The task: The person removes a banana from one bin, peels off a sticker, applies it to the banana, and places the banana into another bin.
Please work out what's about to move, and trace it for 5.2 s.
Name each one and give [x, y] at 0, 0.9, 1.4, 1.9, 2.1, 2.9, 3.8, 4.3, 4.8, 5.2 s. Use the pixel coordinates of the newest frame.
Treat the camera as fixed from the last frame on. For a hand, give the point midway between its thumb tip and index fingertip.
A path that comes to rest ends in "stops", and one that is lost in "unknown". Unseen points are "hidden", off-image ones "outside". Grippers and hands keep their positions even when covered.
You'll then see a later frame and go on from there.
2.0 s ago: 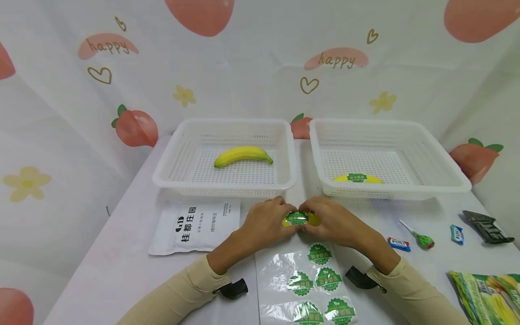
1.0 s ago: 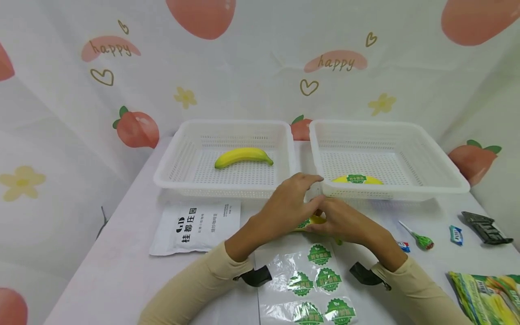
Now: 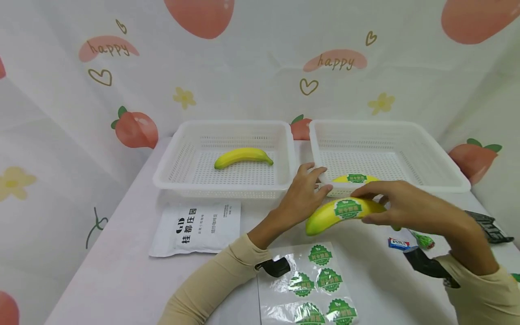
yellow banana with green sticker: [348, 209] [365, 148] [359, 163] [355, 169] stops
left hand: [328, 178] [329, 179] [328, 180] [329, 180] [329, 180] [328, 182] [265, 192] [250, 187] stops
right hand: [354, 211] [373, 149] [367, 162] [366, 163] [363, 161] [352, 183] [351, 184] [347, 183] [299, 166] [258, 156]

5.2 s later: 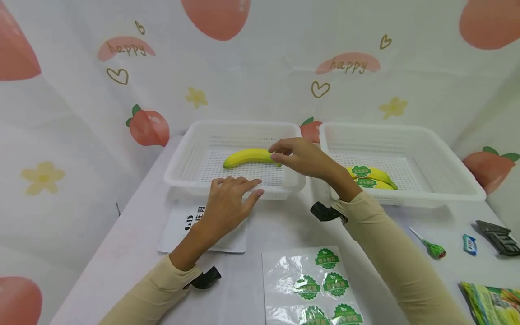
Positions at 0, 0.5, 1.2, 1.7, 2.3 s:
right hand: [268, 157] [255, 149] [258, 153] [259, 161] [261, 152]

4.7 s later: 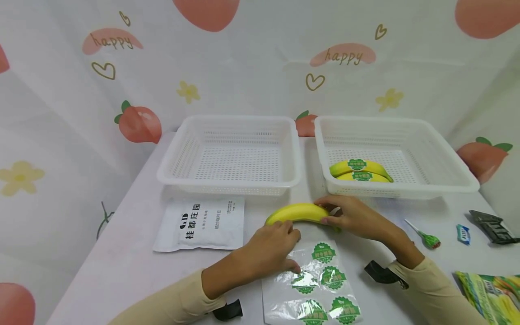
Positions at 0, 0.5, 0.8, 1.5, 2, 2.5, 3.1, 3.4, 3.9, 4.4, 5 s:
glossy sheet of green stickers: [308, 283] [305, 279] [294, 276] [293, 257] [295, 256] [305, 277] [308, 280] stops
round green sticker: [323, 253] [322, 249] [320, 254] [314, 225] [314, 224] [314, 229] [307, 222] [306, 216] [308, 211] [305, 214] [306, 216]
left hand: [297, 258] [296, 257] [295, 250] [292, 227] [294, 229] [303, 250] [302, 223] [300, 221] [299, 210] [298, 214] [301, 222]
right hand: [316, 216] [315, 216] [315, 215] [315, 226] [321, 233] [321, 228] [313, 235] [313, 215] [317, 209] [313, 212] [312, 213]

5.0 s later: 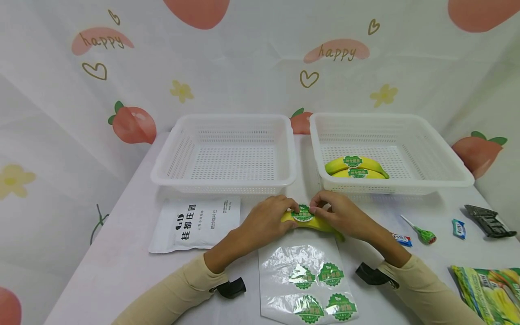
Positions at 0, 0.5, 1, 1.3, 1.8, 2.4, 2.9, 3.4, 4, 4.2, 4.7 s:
yellow banana: [302, 218] [303, 217] [302, 218] [302, 219] [302, 218] [305, 220] [307, 222] [311, 223] [369, 169] [369, 146] [364, 142]
round green sticker: [302, 214] [302, 216] [301, 217] [301, 219] [299, 217] [300, 217] [303, 221] [309, 220] [370, 165] [370, 142] [363, 138]
left hand: [297, 221] [297, 219] [297, 221] [297, 221] [296, 223] [310, 210] [337, 178] [328, 174] stops
right hand: [309, 211] [301, 219] [301, 221] [304, 222] [303, 224] [305, 223] [304, 221] [316, 224] [379, 170] [380, 148] [375, 141]

